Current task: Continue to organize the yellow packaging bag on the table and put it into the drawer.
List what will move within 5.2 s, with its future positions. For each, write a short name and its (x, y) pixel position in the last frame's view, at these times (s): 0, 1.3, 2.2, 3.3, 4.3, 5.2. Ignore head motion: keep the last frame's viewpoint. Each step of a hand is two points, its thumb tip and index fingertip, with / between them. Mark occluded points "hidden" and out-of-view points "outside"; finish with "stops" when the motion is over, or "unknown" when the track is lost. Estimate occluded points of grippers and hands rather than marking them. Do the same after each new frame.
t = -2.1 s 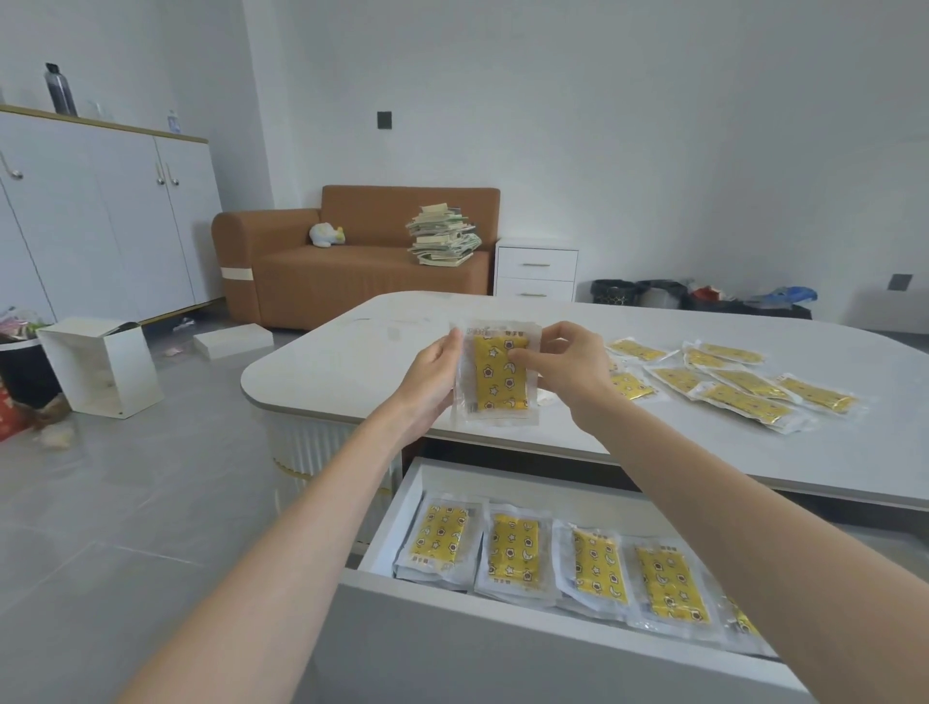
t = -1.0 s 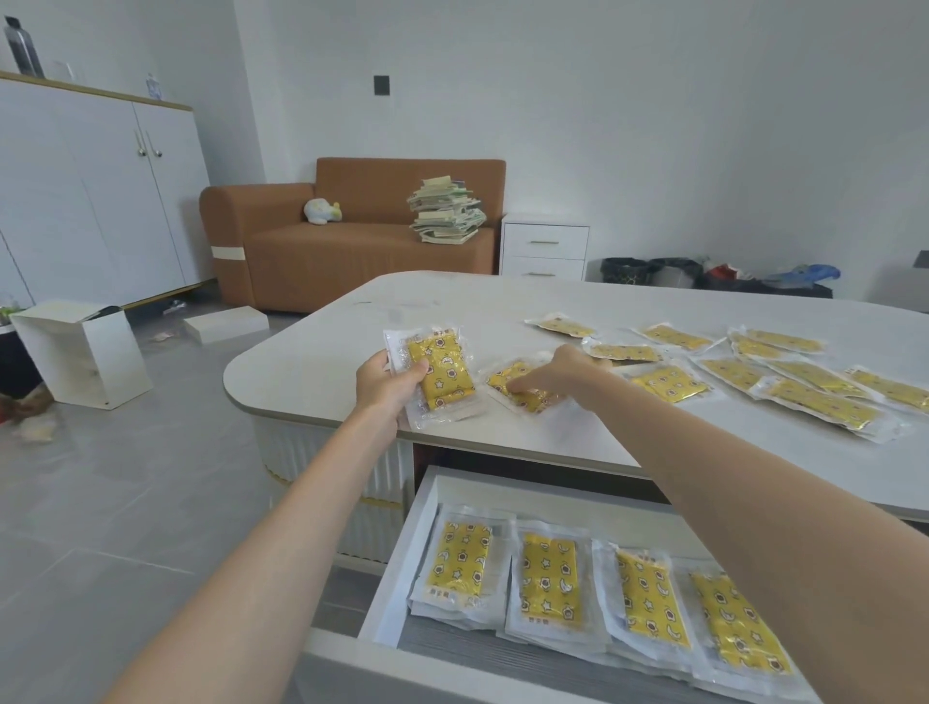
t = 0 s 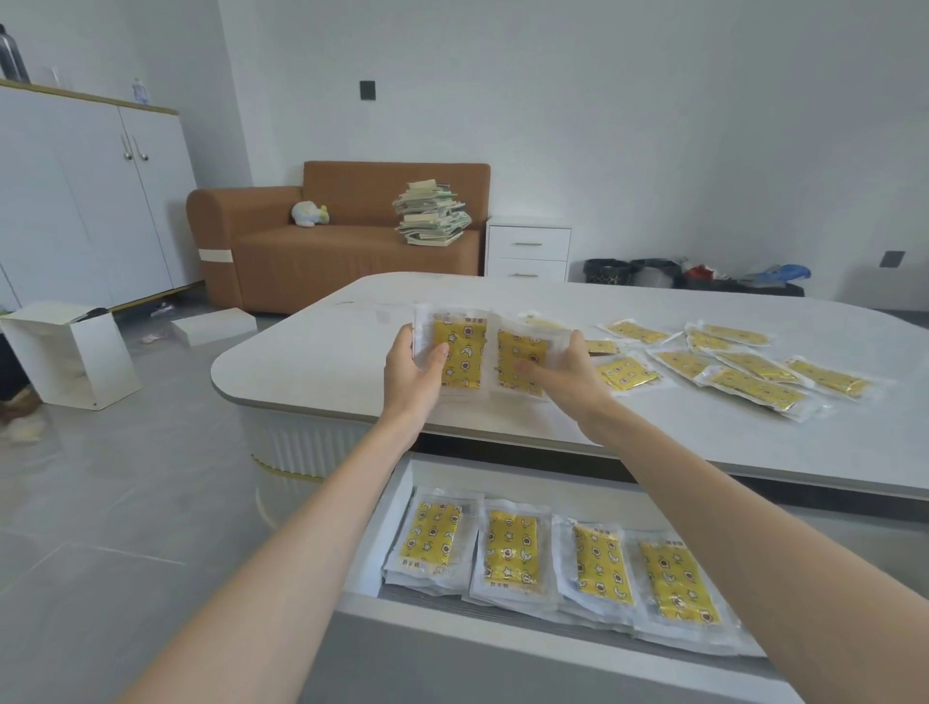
yellow packet in clear wrapper: (457, 353) (463, 340) (632, 567) (675, 568) (674, 575) (766, 602)
yellow packet in clear wrapper: (524, 361) (560, 346) (749, 583) (776, 593) (777, 596) (832, 610)
left hand: (445, 341)/(431, 332) (445, 323)/(439, 314) (624, 553)/(612, 554) (692, 555)/(660, 493) (622, 625)/(630, 544) (792, 643)/(774, 551)
right hand: (514, 362)/(543, 343) (563, 340)/(584, 304) (736, 577)/(739, 545) (760, 574)/(751, 537) (755, 618)/(722, 541) (861, 625)/(793, 569)

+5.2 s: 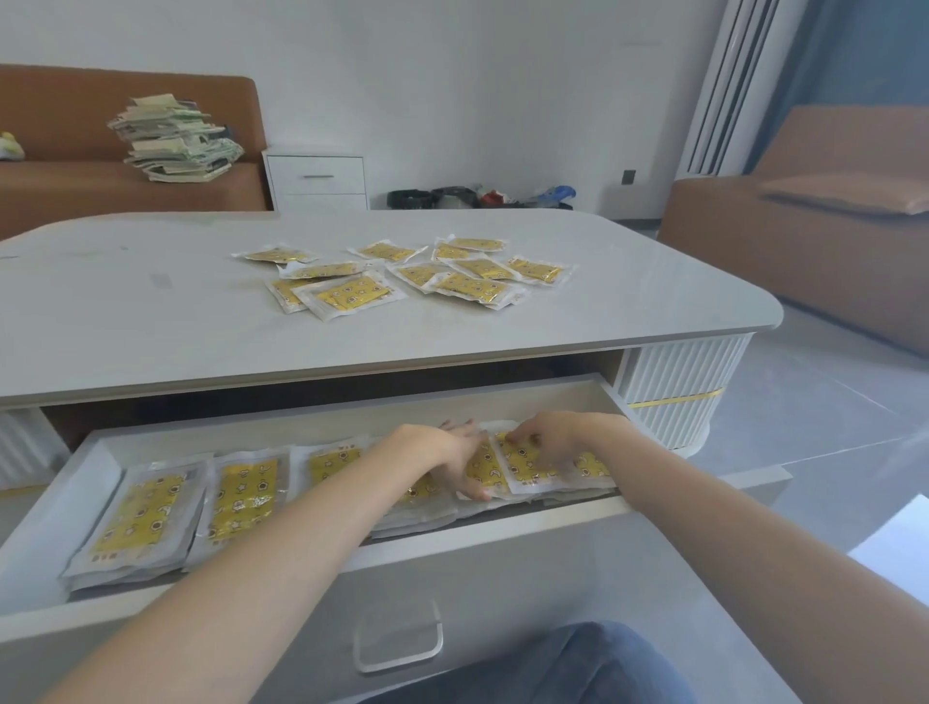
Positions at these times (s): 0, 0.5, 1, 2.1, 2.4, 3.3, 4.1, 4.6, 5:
pair of yellow packets in clear wrappers: (353, 293) (353, 293) (353, 293) (353, 293) (357, 291) (336, 320) (312, 315) (290, 309) (299, 311)
small stack of yellow packets: (472, 287) (472, 287) (472, 287) (472, 287) (450, 283) (420, 308) (425, 284) (437, 316) (413, 317)
left hand: (489, 493)/(487, 424) (528, 487)/(507, 431) (541, 476)/(540, 430) (367, 301)/(366, 270) (369, 297)/(356, 271) (351, 311)/(325, 292) (324, 304)/(305, 280) (258, 282)/(236, 271) (312, 297)/(247, 297)
right hand: (541, 462)/(506, 434) (585, 447)/(580, 444) (579, 430)/(569, 425) (469, 308)/(468, 274) (441, 295)/(447, 275) (409, 323)/(460, 298) (412, 277)/(443, 274) (424, 310)/(467, 286) (394, 313)/(426, 276)

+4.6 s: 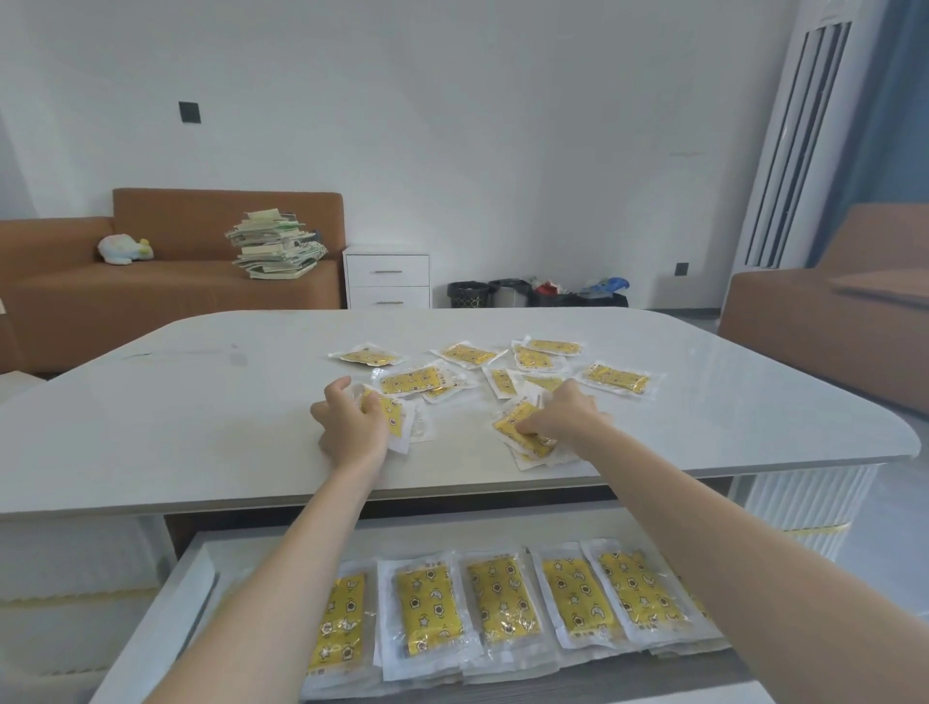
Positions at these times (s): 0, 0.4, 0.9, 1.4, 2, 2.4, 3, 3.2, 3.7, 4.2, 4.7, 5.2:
pair of yellow packets in clear wrappers: (389, 417) (395, 418) (404, 406) (396, 405) (393, 394) (369, 432) (353, 498) (346, 508) (350, 548) (284, 615) (332, 619) (327, 610)
small stack of yellow packets: (528, 427) (506, 429) (486, 407) (463, 403) (483, 392) (470, 420) (452, 453) (442, 473) (423, 462) (426, 578) (439, 580) (419, 596)
left hand: (366, 393)/(345, 380) (409, 405)/(349, 403) (428, 395)/(398, 401) (421, 401)/(387, 373) (404, 390)/(386, 382) (333, 399)/(345, 396) (321, 461)/(320, 470) (319, 471)/(314, 483) (357, 515)/(353, 492) (286, 593)/(286, 597) (350, 590)/(297, 563) (300, 579)/(260, 573)
right hand: (519, 423)/(560, 397) (491, 427)/(519, 387) (474, 400)/(506, 377) (450, 396)/(480, 381) (458, 368)/(498, 355) (454, 402)/(482, 398) (440, 438)/(453, 432) (421, 471)/(430, 466) (398, 457)/(403, 440) (399, 589)/(409, 597) (417, 579)/(426, 576) (390, 594)/(400, 590)

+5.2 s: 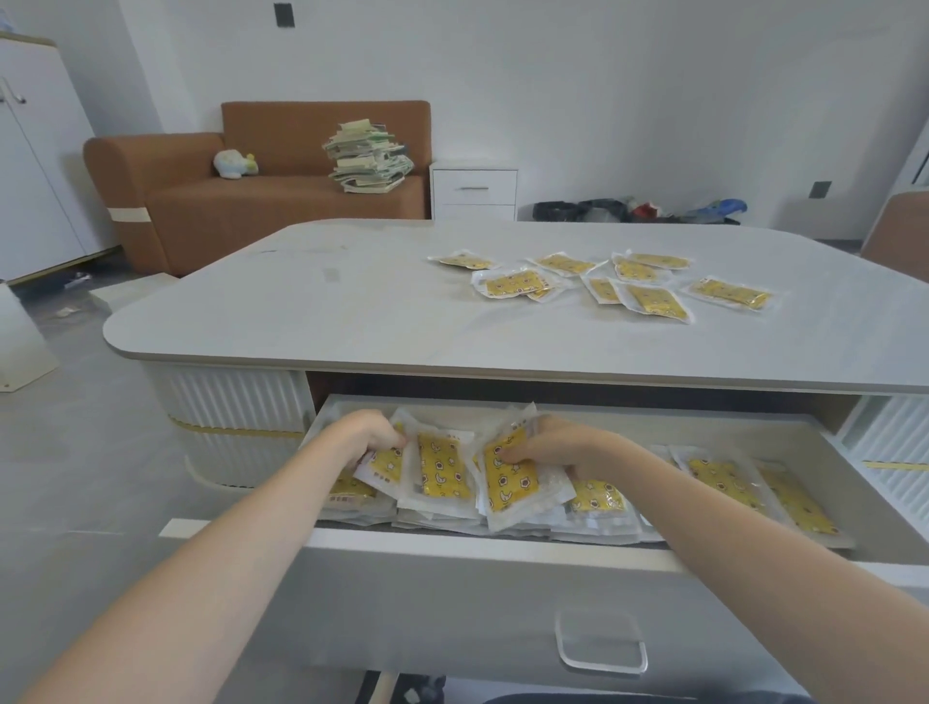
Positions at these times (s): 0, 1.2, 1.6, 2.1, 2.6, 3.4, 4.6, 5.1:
small stack of yellow packets: (512, 469) (493, 484) (493, 483) (541, 472) (608, 483) (669, 480) (657, 488) (661, 487)
left hand: (414, 439)/(379, 433) (359, 447)/(339, 404) (360, 453)/(374, 438) (455, 467)/(472, 432) (498, 534)/(545, 450) (592, 537)/(601, 433) (623, 521)/(621, 440) (615, 357)/(615, 353)
right hand: (492, 458)/(498, 459) (483, 474)/(491, 465) (482, 473)/(490, 464) (537, 466)/(539, 460) (616, 475)/(620, 461) (697, 453)/(712, 435) (702, 471)/(680, 442) (700, 349)/(682, 334)

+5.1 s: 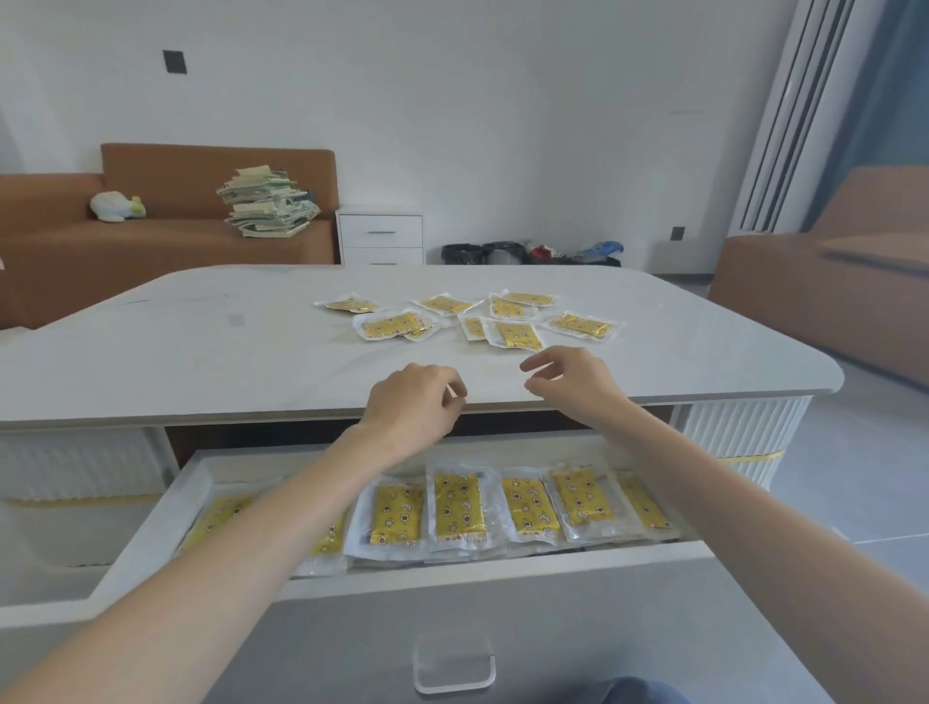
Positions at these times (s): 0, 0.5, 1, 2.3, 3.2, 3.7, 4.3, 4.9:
yellow packet in clear wrapper: (392, 325) (392, 325) (405, 322) (373, 363) (362, 369) (353, 385) (414, 454) (407, 494)
yellow packet in clear wrapper: (517, 335) (517, 335) (499, 327) (491, 336) (465, 339) (477, 348) (516, 444) (550, 470)
yellow packet in clear wrapper: (475, 328) (475, 328) (469, 322) (449, 351) (463, 363) (461, 374) (486, 477) (583, 494)
left hand: (460, 389)/(464, 385) (410, 331)/(407, 308) (421, 325)/(420, 312) (363, 336)/(368, 332) (376, 357)/(352, 349) (363, 366)/(331, 372) (408, 429)/(390, 441) (399, 483)/(397, 483)
right hand: (531, 376)/(520, 364) (467, 351)/(480, 323) (459, 330)/(469, 322) (481, 347)/(508, 297) (444, 350)/(488, 324) (459, 346)/(489, 333) (498, 451)/(506, 460) (537, 472)/(548, 463)

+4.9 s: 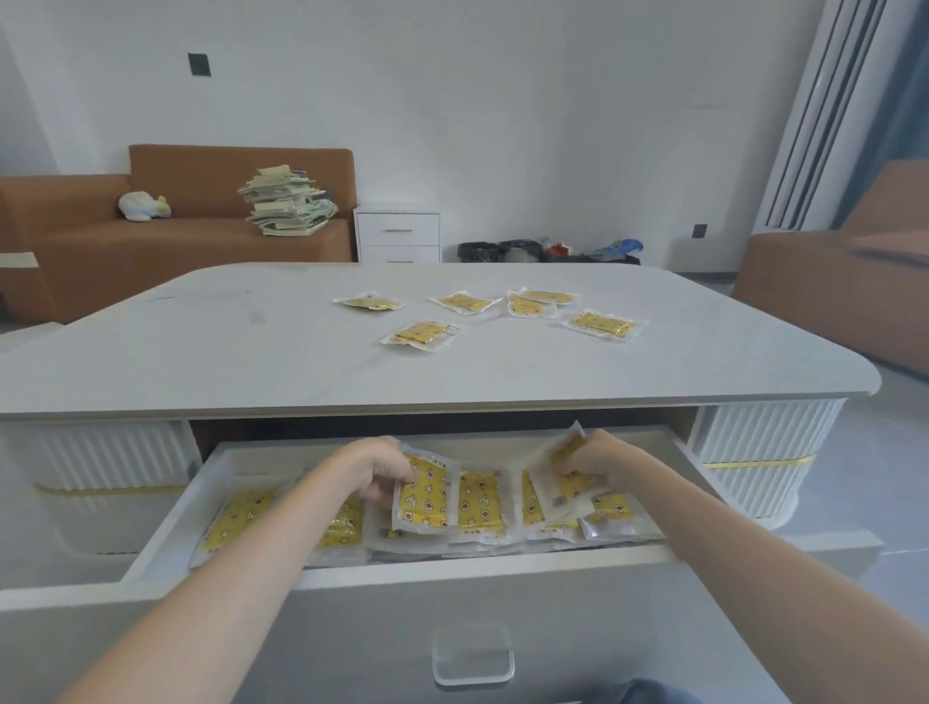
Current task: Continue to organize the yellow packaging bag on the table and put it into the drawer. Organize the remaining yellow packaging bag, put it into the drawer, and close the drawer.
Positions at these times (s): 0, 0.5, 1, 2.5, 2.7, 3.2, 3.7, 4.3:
yellow packet in clear wrapper: (569, 470) (572, 474) (641, 474) (657, 497) stops
yellow packet in clear wrapper: (602, 324) (602, 324) (602, 324) (602, 324) (602, 324) (602, 324) (598, 320) (549, 329)
left hand: (416, 481)/(414, 480) (406, 485)/(384, 436) (556, 502)/(556, 464) (536, 395)/(543, 376) (503, 361)/(500, 337) (454, 344)/(442, 326) (462, 328)/(456, 325) (447, 334)/(445, 316)
right hand: (557, 472)/(567, 463) (582, 465)/(583, 455) (657, 464)/(656, 457) (624, 382)/(605, 371) (610, 367)/(594, 351) (573, 345)/(574, 321) (559, 325)/(575, 327) (539, 336)/(533, 348)

